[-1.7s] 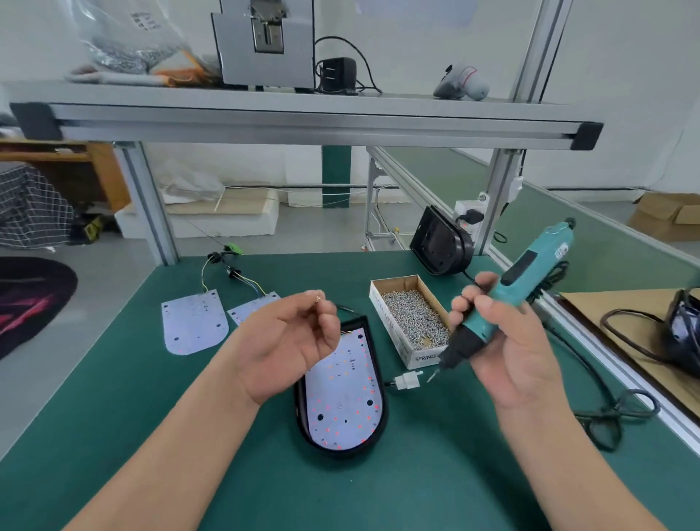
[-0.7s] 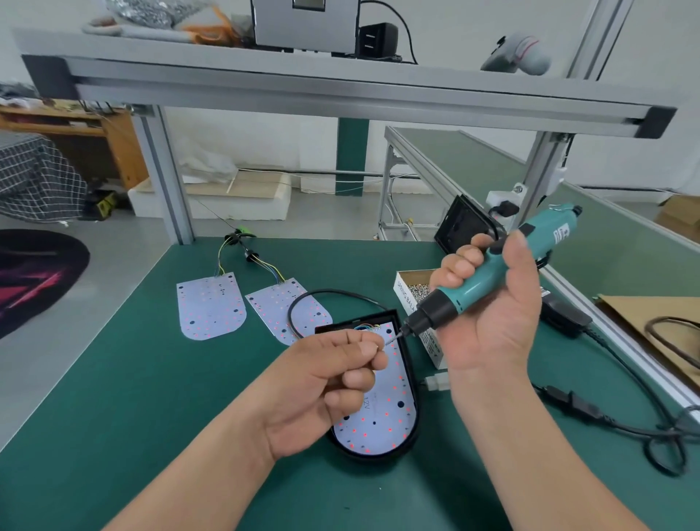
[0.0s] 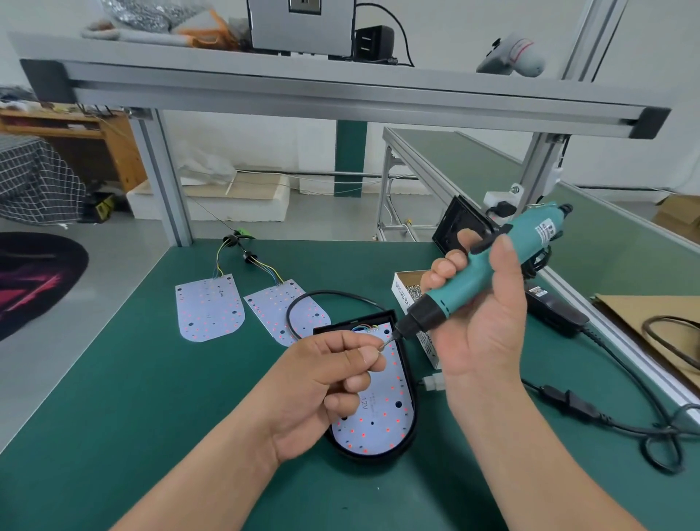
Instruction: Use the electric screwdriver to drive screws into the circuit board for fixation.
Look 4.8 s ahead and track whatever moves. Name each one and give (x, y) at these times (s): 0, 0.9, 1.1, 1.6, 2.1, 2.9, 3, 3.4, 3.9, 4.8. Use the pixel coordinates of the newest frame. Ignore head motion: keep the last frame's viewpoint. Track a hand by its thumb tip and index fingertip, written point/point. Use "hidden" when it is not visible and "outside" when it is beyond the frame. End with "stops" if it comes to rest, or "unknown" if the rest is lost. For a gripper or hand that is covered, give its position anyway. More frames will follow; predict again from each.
teal electric screwdriver: (486, 269) (465, 284) (467, 284) (471, 285) (463, 290) (462, 296) (461, 296) (459, 296) (443, 296) (421, 297)
small silver screws: (380, 349) (340, 362) (340, 363) (379, 360) (373, 362) (370, 367) hidden hidden hidden hidden
left hand: (377, 364)/(383, 356) (375, 374)/(372, 368) (379, 375)/(378, 375) (375, 366)/(378, 366) (365, 357)/(366, 360) (346, 343)/(359, 358) (328, 334)/(330, 356) (350, 360)/(290, 381) (345, 374)/(298, 377) (342, 371)/(297, 370)
right hand: (491, 237)/(461, 241) (454, 249)/(444, 261) (455, 250)/(446, 262) (464, 251)/(455, 260) (454, 258)/(447, 270) (455, 261)/(445, 273) (455, 261)/(446, 273) (444, 266)/(442, 276) (419, 277)/(419, 279) (385, 313)/(379, 301)

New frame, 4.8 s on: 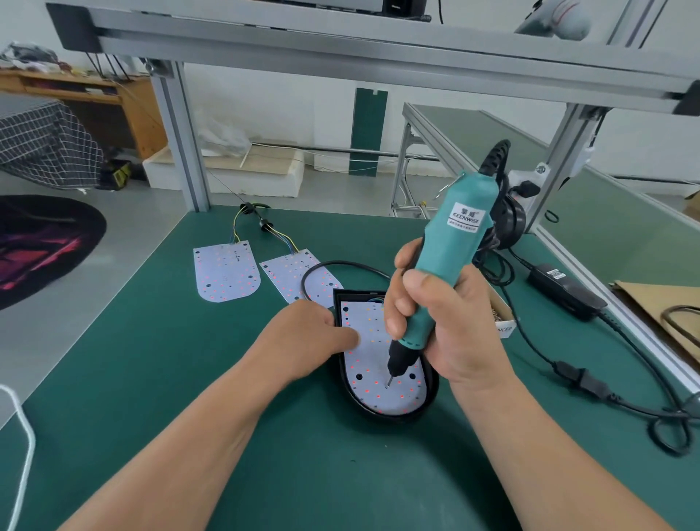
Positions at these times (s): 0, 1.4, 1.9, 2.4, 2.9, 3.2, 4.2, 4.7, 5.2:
teal electric screwdriver: (442, 263) (513, 263) (520, 262) (508, 263) (510, 263) (509, 259) (498, 266) (484, 257) (460, 250)
left hand: (355, 337)/(311, 332) (357, 291)/(357, 305) (380, 329)/(398, 325) (387, 336)/(400, 328) (386, 336)/(399, 329) (381, 330)/(391, 324) (356, 298)/(378, 305) (357, 339)/(319, 345) (358, 347)/(341, 351)
right hand: (404, 277)/(398, 266) (501, 236)/(496, 233) (512, 231)/(507, 228) (499, 234)/(493, 231) (500, 235)/(494, 232) (495, 226)/(488, 229) (494, 231)/(484, 238) (474, 227)/(469, 235) (441, 226)/(443, 234)

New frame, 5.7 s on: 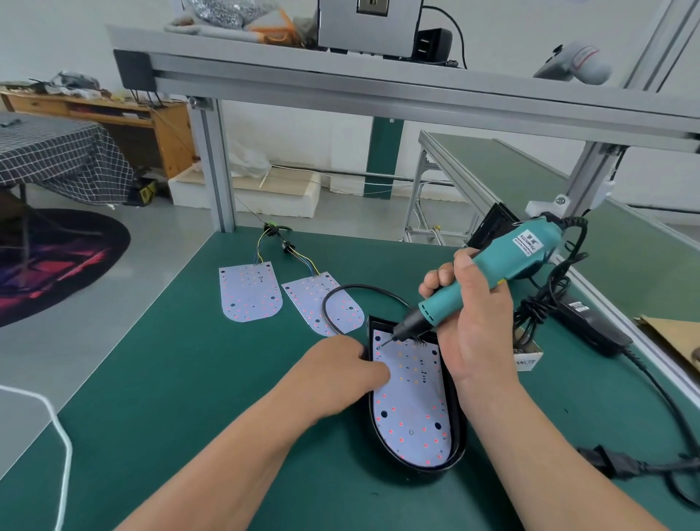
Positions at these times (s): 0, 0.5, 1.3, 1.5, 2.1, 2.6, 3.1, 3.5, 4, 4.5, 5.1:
teal electric screwdriver: (481, 274) (445, 264) (526, 280) (538, 282) (549, 281) (539, 282) (539, 284) (536, 285) (539, 284) (531, 281) (525, 291)
small silver screws: hidden hidden hidden hidden (400, 332) (408, 342) stops
left hand: (381, 372)/(363, 377) (379, 376)/(354, 373) (330, 334)/(349, 319) (349, 335)/(367, 325) (393, 334)/(403, 331) (403, 355)/(403, 341) (405, 355)/(409, 341) (404, 354)/(408, 342) (405, 355)/(410, 346) (396, 351)/(402, 346) (390, 339)/(402, 332)
right hand: (454, 256)/(457, 261) (401, 266)/(408, 268) (513, 253)/(504, 254) (527, 255)/(520, 256) (545, 250)/(537, 249) (534, 251)/(526, 250) (535, 253)/(525, 252) (526, 254)/(518, 253) (531, 255)/(523, 253) (514, 248)/(504, 254) (524, 256)/(510, 264)

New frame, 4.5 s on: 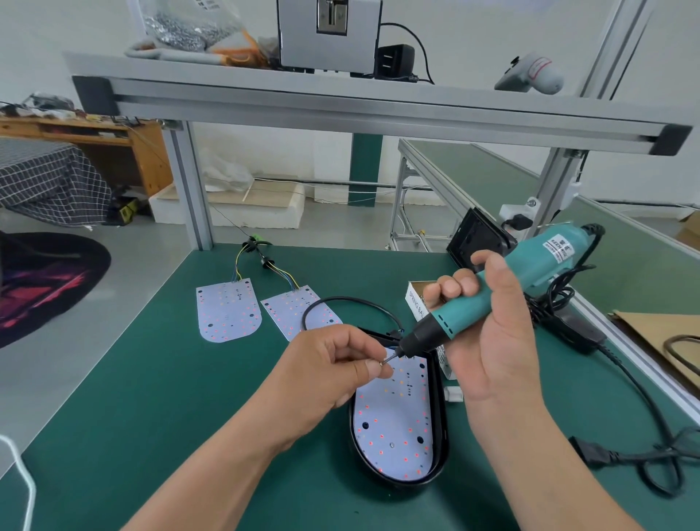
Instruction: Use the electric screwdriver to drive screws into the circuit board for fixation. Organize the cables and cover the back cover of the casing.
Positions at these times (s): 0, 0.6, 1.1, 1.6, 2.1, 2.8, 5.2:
teal electric screwdriver: (498, 288) (494, 297) (529, 288) (511, 287) (497, 286) (527, 285) (559, 347)
black casing with circuit board and cable: (397, 409) (397, 409) (398, 408) (395, 408) (396, 407) (394, 408) (372, 399)
left hand: (372, 365)/(378, 359) (367, 352)/(378, 345) (366, 347)/(343, 367) (373, 387)/(363, 381) (374, 388)/(364, 372) (372, 383)/(360, 379) (329, 375)/(334, 388)
right hand: (479, 256)/(471, 262) (491, 263)/(479, 271) (507, 261)/(505, 267) (481, 269)/(488, 274) (462, 273)/(469, 282) (507, 253)/(500, 261) (399, 328)/(394, 333)

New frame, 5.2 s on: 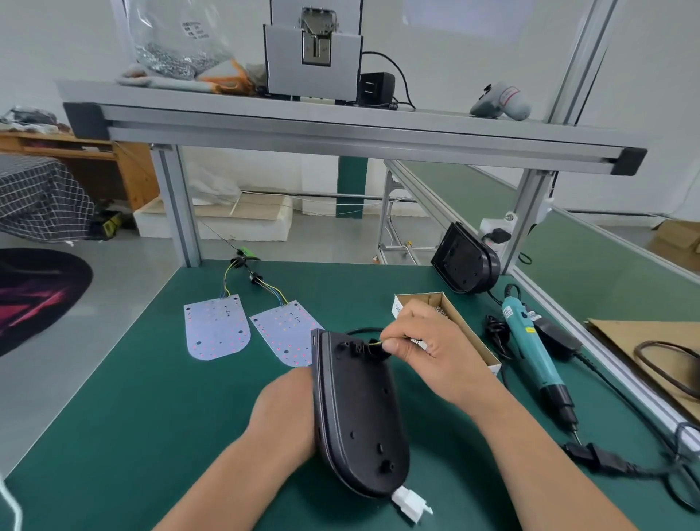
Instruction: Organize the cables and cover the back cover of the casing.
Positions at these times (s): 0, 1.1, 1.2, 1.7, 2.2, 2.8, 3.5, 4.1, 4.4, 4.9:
black casing with circuit board and cable: (360, 412) (345, 439) (345, 439) (346, 440) (346, 440) (346, 440) (348, 442) (356, 439) stops
left hand: (318, 389)/(323, 402) (364, 356)/(366, 340) (361, 355)/(361, 343) (352, 361)/(350, 354) (358, 360)/(358, 353) (353, 362)/(352, 354) (337, 359)/(352, 344) (360, 365)/(358, 357) (354, 361)/(356, 361) (357, 365)/(358, 346)
right hand: (385, 341)/(380, 347) (379, 335)/(374, 339) (378, 336)/(375, 341) (377, 339)/(374, 344) (377, 336)/(372, 340) (377, 335)/(369, 343) (380, 328)/(367, 323) (375, 338)/(361, 341) (385, 331)/(373, 338) (386, 325)/(377, 331)

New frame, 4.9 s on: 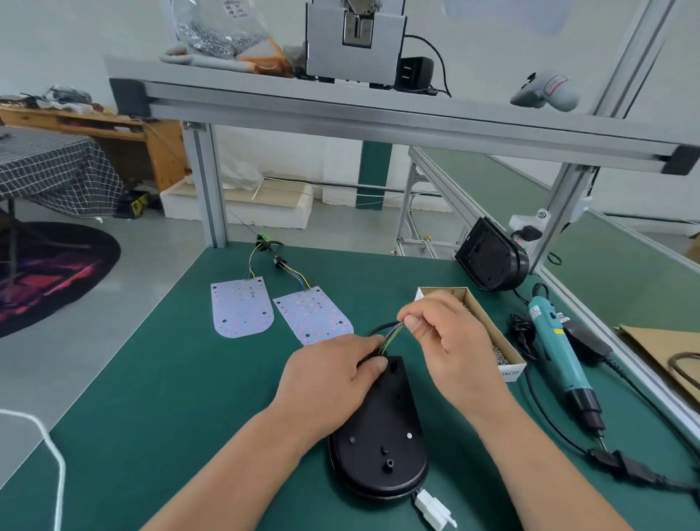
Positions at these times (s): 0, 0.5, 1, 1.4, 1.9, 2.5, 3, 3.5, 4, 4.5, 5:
black casing with circuit board and cable: (377, 426) (377, 427) (385, 424) (394, 415) (394, 410) (397, 406) (397, 405) (393, 404) stops
left hand: (380, 353)/(381, 335) (350, 358)/(323, 367) (351, 364)/(314, 372) (360, 352)/(333, 363) (361, 341)/(346, 364) (362, 338)/(348, 358) (361, 338)/(347, 356) (360, 339)/(335, 363) stops
right hand: (412, 315)/(402, 321) (382, 359)/(373, 344) (388, 356)/(374, 343) (397, 353)/(390, 339) (397, 347)/(388, 333) (401, 341)/(389, 332) (398, 338)/(387, 333) (402, 350)/(381, 334) (397, 352)/(387, 341) (400, 347)/(391, 338) (391, 350)/(390, 347)

